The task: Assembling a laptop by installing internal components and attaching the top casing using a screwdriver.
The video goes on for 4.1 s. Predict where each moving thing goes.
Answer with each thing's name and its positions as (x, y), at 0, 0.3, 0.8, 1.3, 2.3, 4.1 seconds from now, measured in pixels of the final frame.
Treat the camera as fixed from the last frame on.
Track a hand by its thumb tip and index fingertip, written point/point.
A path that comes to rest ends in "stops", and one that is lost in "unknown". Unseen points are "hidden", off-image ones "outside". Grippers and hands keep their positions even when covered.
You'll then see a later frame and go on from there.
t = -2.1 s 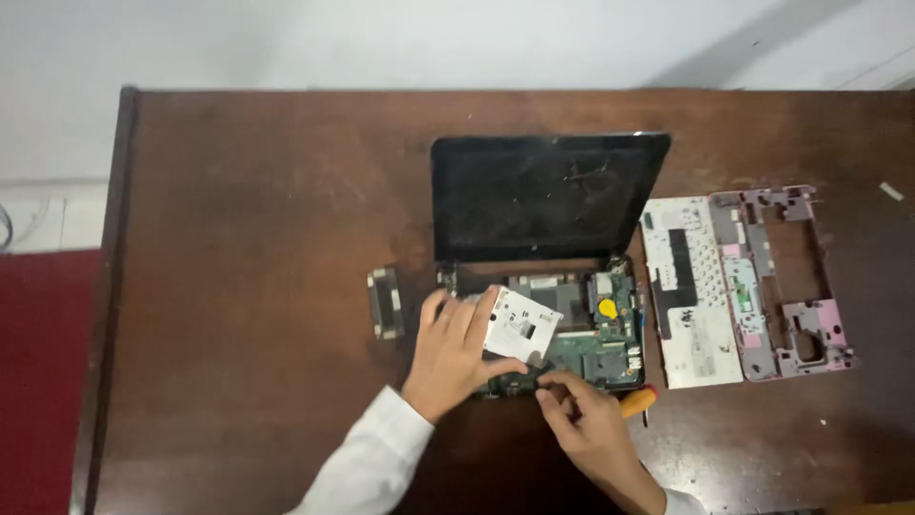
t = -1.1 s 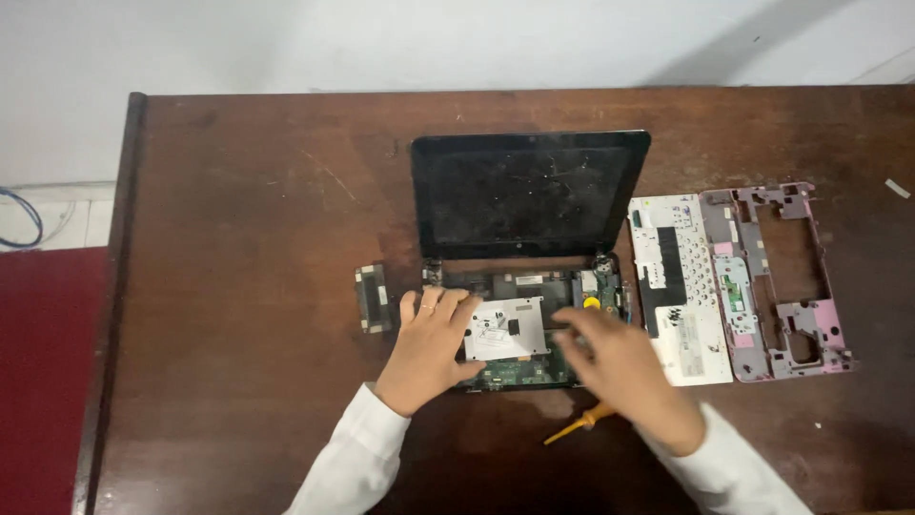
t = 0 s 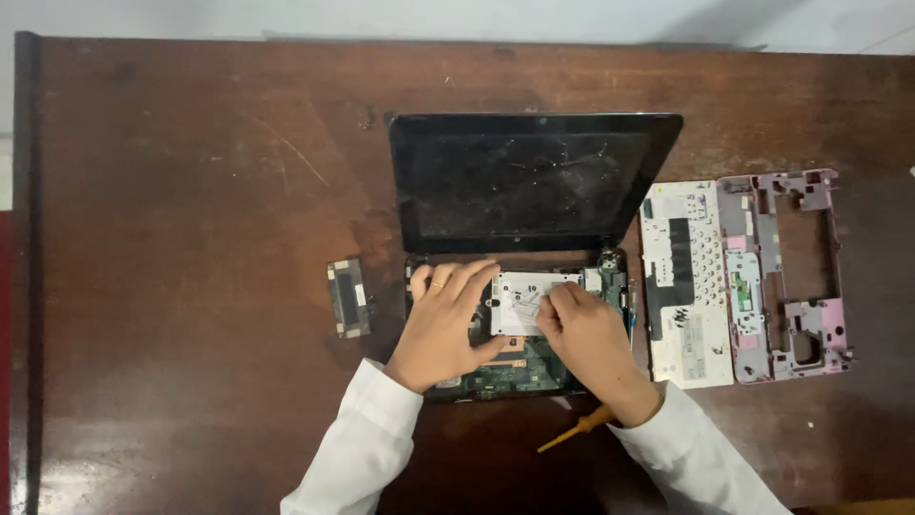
yellow screwdriver with red cap: (586, 423) (586, 423) (586, 423) (586, 423) (657, 444) (610, 470)
left hand: (507, 338)/(500, 268) (501, 340)/(496, 270) (498, 335)/(498, 271) (497, 330)/(509, 277) (574, 364)/(573, 380) (504, 408)/(518, 410)
right hand: (545, 302)/(558, 315) (544, 299)/(556, 314) (552, 299)/(566, 314) (662, 374)/(670, 359) (678, 464)/(683, 438) outside/(620, 449)

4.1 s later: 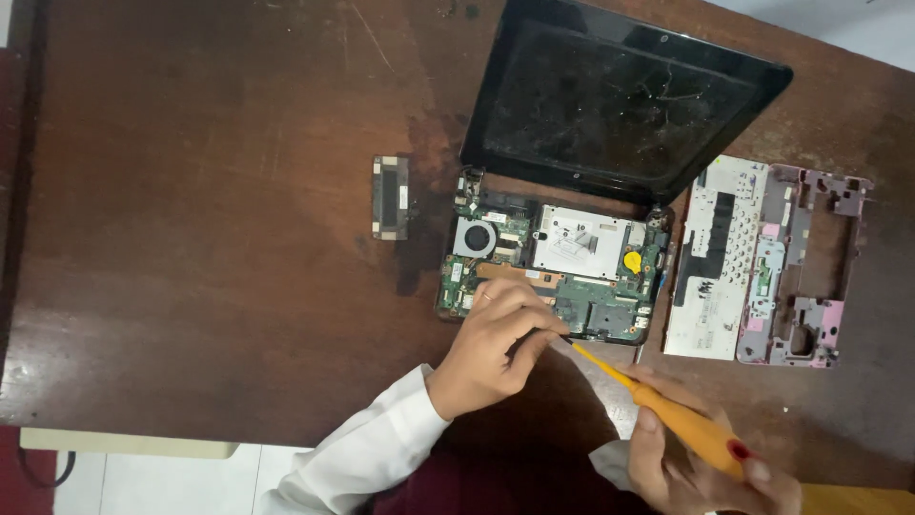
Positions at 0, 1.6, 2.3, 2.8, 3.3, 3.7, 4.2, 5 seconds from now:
yellow screwdriver with red cap: (658, 402) (686, 373) (714, 315) (688, 296) (678, 293) (681, 302) (693, 311) (687, 304)
left hand: (553, 332)/(567, 336) (568, 320)/(580, 320) (584, 300)/(593, 277) (579, 300)/(591, 279) (580, 311)/(591, 288) (663, 328)/(680, 271) (662, 299)/(682, 289) (667, 295)/(674, 298)
right hand: (665, 452)/(652, 391) (682, 383)/(788, 407) (689, 323)/(756, 341) (672, 319)/(722, 307) (657, 300)/(695, 285) (651, 293)/(701, 316) (723, 337)/(712, 310) (711, 318)/(685, 289)

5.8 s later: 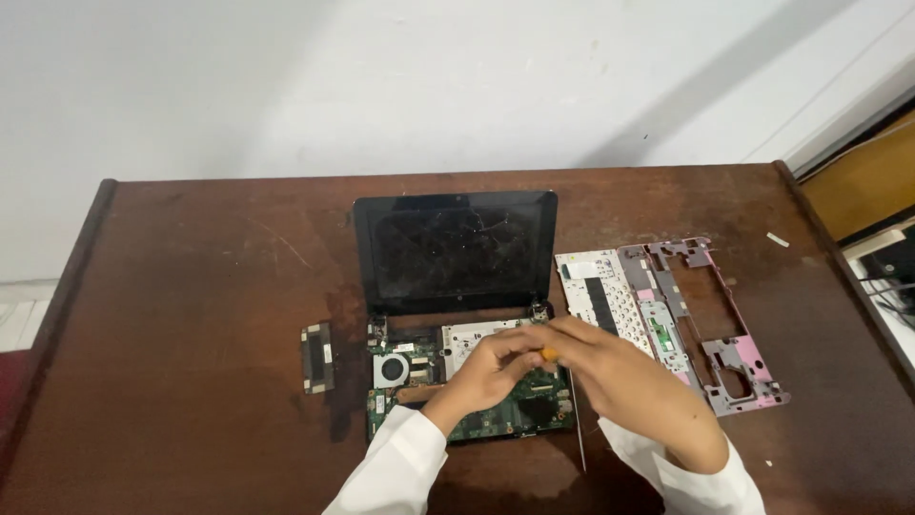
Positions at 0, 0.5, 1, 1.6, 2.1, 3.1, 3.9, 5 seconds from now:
yellow screwdriver with red cap: (546, 353) (550, 348) (545, 351) (545, 349) (536, 353) (543, 346) (555, 385) (578, 391)
left hand: (544, 358)/(555, 362) (547, 367)/(555, 357) (531, 351)/(549, 343) (536, 354)/(550, 341) (530, 349)/(549, 342) (538, 368)/(544, 352) (468, 476)/(482, 463) (528, 442)/(515, 446)
right hand: (563, 366)/(520, 332) (539, 353)/(560, 338) (548, 352)/(547, 336) (545, 366)/(534, 303) (535, 360)/(539, 341) (537, 351)/(544, 340) (542, 392)/(547, 369) (571, 382)/(604, 349)

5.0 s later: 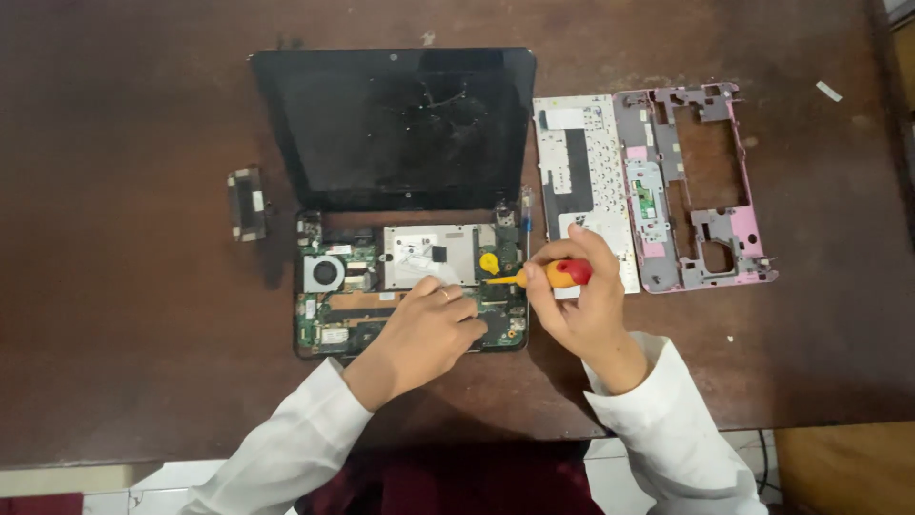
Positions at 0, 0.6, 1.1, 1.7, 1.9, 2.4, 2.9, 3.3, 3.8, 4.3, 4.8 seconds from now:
yellow screwdriver with red cap: (535, 278) (530, 256) (528, 325) (538, 346) (532, 339) (548, 334) (544, 241) (513, 216) (501, 207) (514, 212) (514, 210)
left hand: (481, 330)/(467, 333) (430, 297)/(430, 295) (385, 275)/(399, 284) (405, 292)/(412, 294) (402, 288)/(414, 294) (434, 318)/(437, 316) (451, 320)/(439, 286) (443, 310)/(440, 282) (423, 291)/(430, 279) (428, 304)/(438, 284) (436, 316)/(447, 289)
right hand: (528, 267)/(570, 226) (550, 254)/(618, 203) (559, 347)/(594, 328) (618, 360)/(567, 346) (604, 365)/(559, 339) (577, 350)/(637, 321) (570, 246)/(603, 220) (531, 221)/(551, 188) (525, 197)/(537, 180) (511, 209)/(549, 193) (521, 212)/(537, 177)

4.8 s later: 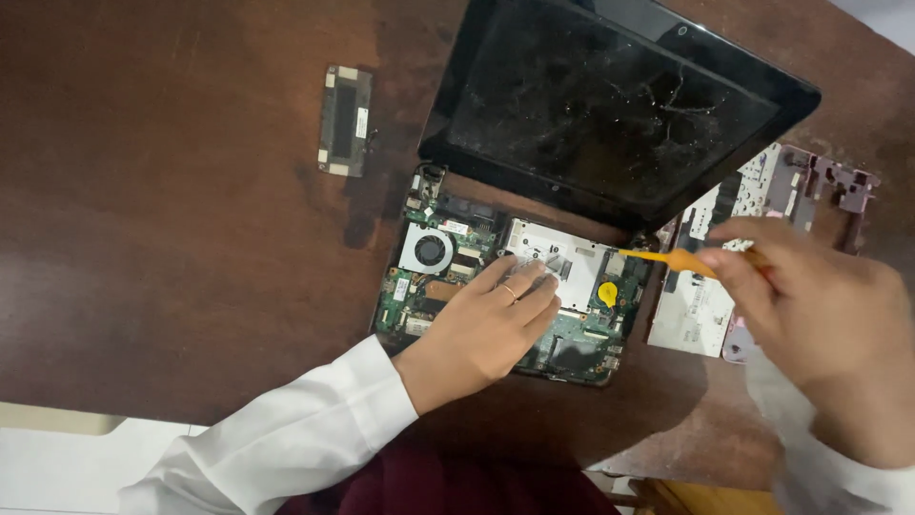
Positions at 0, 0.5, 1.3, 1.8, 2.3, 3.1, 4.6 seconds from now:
yellow screwdriver with red cap: (688, 260) (688, 254) (687, 259) (684, 274) (677, 274) (672, 266) (662, 271)
left hand: (531, 328)/(554, 303) (530, 325)/(553, 303) (532, 325)/(554, 301) (533, 323)/(555, 301) (543, 318)/(560, 302) (544, 319)/(561, 304) (551, 342)/(548, 321)
right hand: (705, 271)/(731, 235) (721, 283)/(723, 252) (704, 276)/(726, 250) (702, 311)/(704, 275) (694, 309)/(707, 277) (667, 295)/(692, 273) (668, 309)/(672, 275)

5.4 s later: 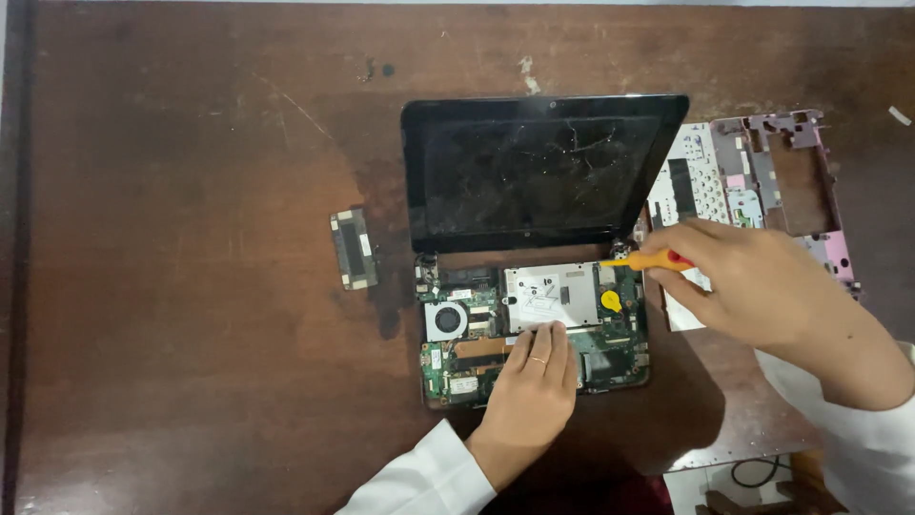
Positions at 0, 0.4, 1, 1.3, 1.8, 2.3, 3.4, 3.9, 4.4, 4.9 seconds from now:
yellow screwdriver with red cap: (643, 260) (644, 260) (641, 258) (640, 262) (643, 258) (636, 253) (637, 327) (714, 285) (736, 292) (659, 293)
left hand: (570, 364)/(569, 343) (569, 365)/(569, 343) (569, 366)/(569, 344) (567, 362)/(569, 342) (568, 361)/(569, 342) (568, 363)/(569, 342) (552, 337)/(545, 328) (547, 344)/(538, 332) (464, 312)/(461, 293) (433, 312)/(444, 290)
right hand: (654, 279)/(646, 250) (634, 293)/(644, 231) (641, 271)/(650, 246) (653, 285)/(643, 264) (641, 275)/(651, 249) (629, 262)/(651, 247) (630, 287)/(644, 258) (757, 245)/(772, 236) (777, 256)/(806, 257) (652, 283)/(703, 289)

